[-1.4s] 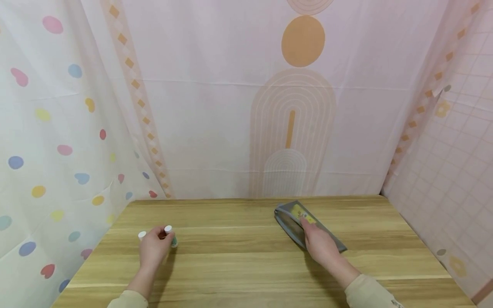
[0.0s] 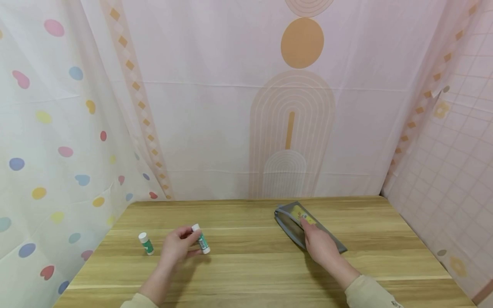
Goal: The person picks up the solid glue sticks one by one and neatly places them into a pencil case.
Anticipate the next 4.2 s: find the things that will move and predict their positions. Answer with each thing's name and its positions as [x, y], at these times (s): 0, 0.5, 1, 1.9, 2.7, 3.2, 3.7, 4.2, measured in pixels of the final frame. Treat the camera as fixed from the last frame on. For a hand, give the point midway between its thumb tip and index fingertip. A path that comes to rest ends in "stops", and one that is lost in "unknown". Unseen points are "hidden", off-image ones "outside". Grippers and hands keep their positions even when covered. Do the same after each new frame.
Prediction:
green and white glue stick: [201, 239] [212, 242] [225, 242] [250, 237] [275, 234] [284, 230] [288, 228] [291, 228]
left hand: [188, 229] [199, 231] [211, 231] [236, 227] [261, 223] [270, 220] [273, 219] [275, 219]

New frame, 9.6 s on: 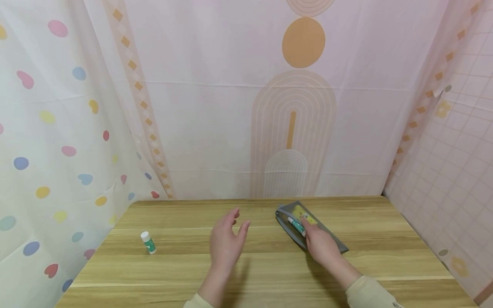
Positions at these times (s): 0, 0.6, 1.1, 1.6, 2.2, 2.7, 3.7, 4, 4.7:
left hand: [233, 215] [220, 215] [205, 218] [190, 220] [169, 224] [148, 228] [133, 232] [135, 233] [137, 236]

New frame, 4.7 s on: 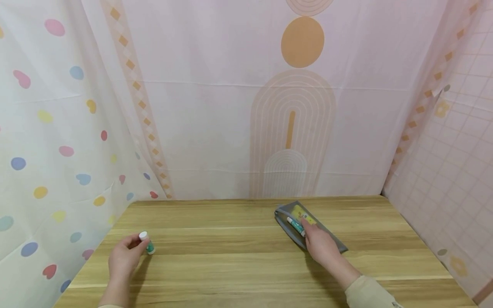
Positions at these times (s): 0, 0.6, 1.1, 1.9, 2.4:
green and white glue stick: [147, 243] [150, 244] [154, 242] [170, 239] [182, 237]
left hand: [136, 236] [137, 236] [142, 234] [158, 231] [167, 229]

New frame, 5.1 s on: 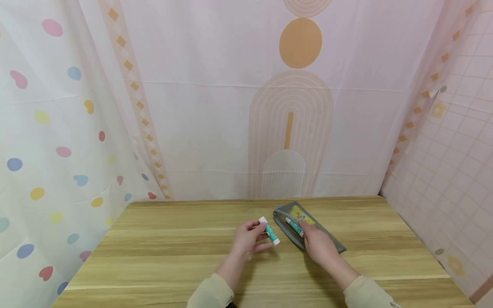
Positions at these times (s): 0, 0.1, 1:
green and white glue stick: [270, 231] [273, 231] [288, 230]
left hand: [254, 222] [258, 222] [272, 220]

